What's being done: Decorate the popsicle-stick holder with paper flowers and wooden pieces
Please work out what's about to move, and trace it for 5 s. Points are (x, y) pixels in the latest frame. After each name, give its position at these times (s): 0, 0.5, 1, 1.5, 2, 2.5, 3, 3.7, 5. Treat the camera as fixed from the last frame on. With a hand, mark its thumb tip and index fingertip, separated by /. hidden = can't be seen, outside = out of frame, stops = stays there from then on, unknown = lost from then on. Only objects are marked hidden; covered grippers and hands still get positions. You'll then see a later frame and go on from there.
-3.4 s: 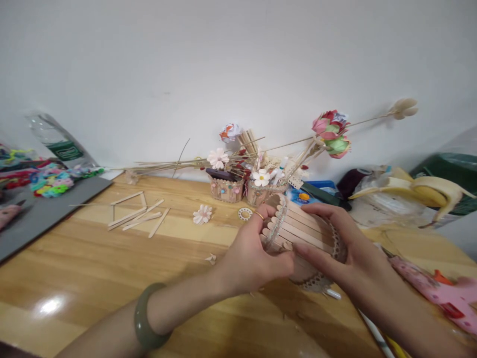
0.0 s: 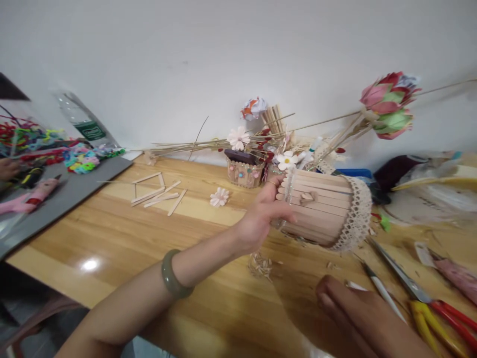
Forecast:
popsicle-stick holder with lace trim: (322, 210) (327, 207) (324, 206) (324, 205) (325, 207) (338, 215) (336, 219) (340, 220) (332, 217)
small wooden petal piece: hidden hidden hidden hidden hidden (353, 231) (347, 223) (360, 220) (334, 229)
left hand: (296, 215)/(294, 184) (295, 211)/(293, 179) (296, 208)/(292, 178) (294, 210)/(291, 180) (295, 215)/(294, 178) (328, 240)/(314, 191) (325, 244)/(318, 194) (328, 245)/(317, 192) (348, 232)/(309, 193)
right hand: (321, 291)/(331, 316) (260, 264)/(254, 272) (259, 264)/(255, 274) (261, 270)/(257, 280) (273, 284)/(267, 295) (399, 246)/(356, 235) (403, 255)/(355, 236) (388, 223)/(366, 222) (351, 229)/(343, 236)

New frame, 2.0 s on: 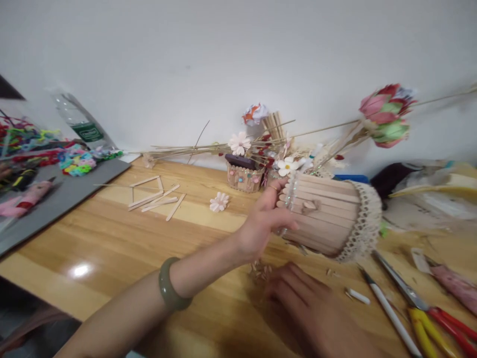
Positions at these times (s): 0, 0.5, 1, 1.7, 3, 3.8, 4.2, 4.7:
popsicle-stick holder with lace trim: (328, 216) (341, 224) (339, 228) (343, 229) (336, 226) (339, 239) (339, 240) (341, 243)
small wooden petal piece: hidden (358, 241) (351, 233) (363, 230) (337, 238) stops
left hand: (298, 223)/(296, 185) (332, 250)/(317, 199) (328, 253)/(320, 202) (332, 254)/(320, 200) (352, 241)/(311, 201) (315, 232)/(309, 206) (311, 236)/(310, 206) (310, 245)/(308, 207)
right hand: (275, 294)/(268, 305) (406, 259)/(360, 245) (411, 269)/(359, 246) (392, 235)/(370, 232) (355, 239)/(347, 246) (347, 236)/(349, 249) (346, 237)/(357, 255) (347, 240)/(359, 261)

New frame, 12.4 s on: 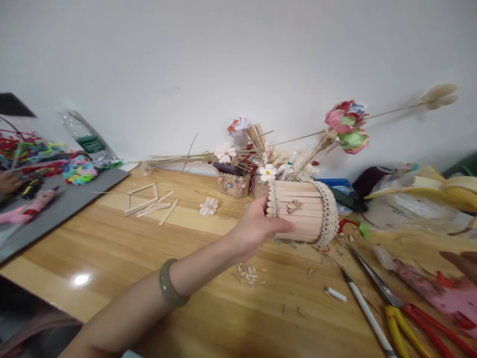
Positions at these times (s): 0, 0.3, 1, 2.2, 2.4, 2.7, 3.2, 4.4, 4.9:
popsicle-stick holder with lace trim: (300, 212) (297, 206) (296, 208) (317, 228) (316, 228) (316, 229) (317, 229) (292, 205) (294, 205)
left hand: (300, 229)/(292, 201) (298, 222)/(288, 198) (300, 223)/(291, 197) (317, 251)/(309, 213) (320, 253)/(311, 216) (322, 254)/(310, 215) (321, 254)/(311, 215) (293, 218)/(285, 194) (298, 218)/(290, 196)

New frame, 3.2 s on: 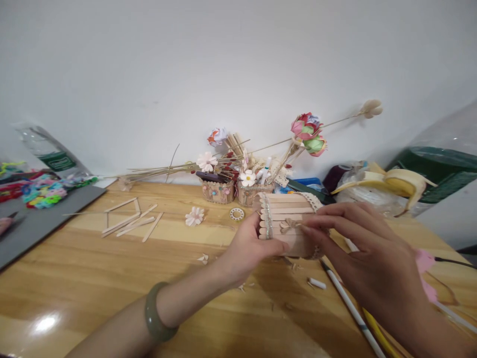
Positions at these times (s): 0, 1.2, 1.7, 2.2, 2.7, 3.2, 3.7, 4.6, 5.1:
popsicle-stick holder with lace trim: (291, 225) (269, 206) (270, 206) (271, 208) (271, 207) (270, 208) (276, 212) (282, 218) (289, 224)
small wooden petal piece: hidden hidden hidden hidden hidden hidden (281, 261) (307, 228) (295, 224)
left hand: (294, 246)/(285, 213) (270, 218)/(263, 197) (273, 217)/(266, 197) (273, 220)/(268, 201) (273, 221)/(268, 201) (272, 222)/(267, 200) (277, 228)/(271, 204) (288, 235)/(281, 207) (294, 245)/(288, 213)

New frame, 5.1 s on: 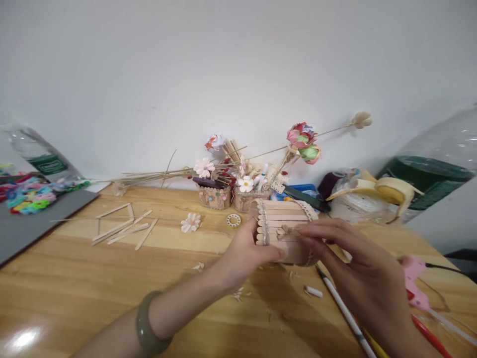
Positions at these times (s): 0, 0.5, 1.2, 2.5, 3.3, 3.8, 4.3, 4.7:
small wooden petal piece: (291, 232) (289, 230) (295, 233) (289, 232) (286, 241) stops
left hand: (290, 253)/(285, 220) (294, 257)/(286, 221) (297, 260)/(287, 221) (293, 257)/(283, 218) (295, 246)/(287, 217) stops
right hand: (307, 237)/(297, 235) (303, 232)/(293, 230) (307, 233)/(304, 233) (311, 236)/(307, 224) (294, 234)/(303, 220) stops

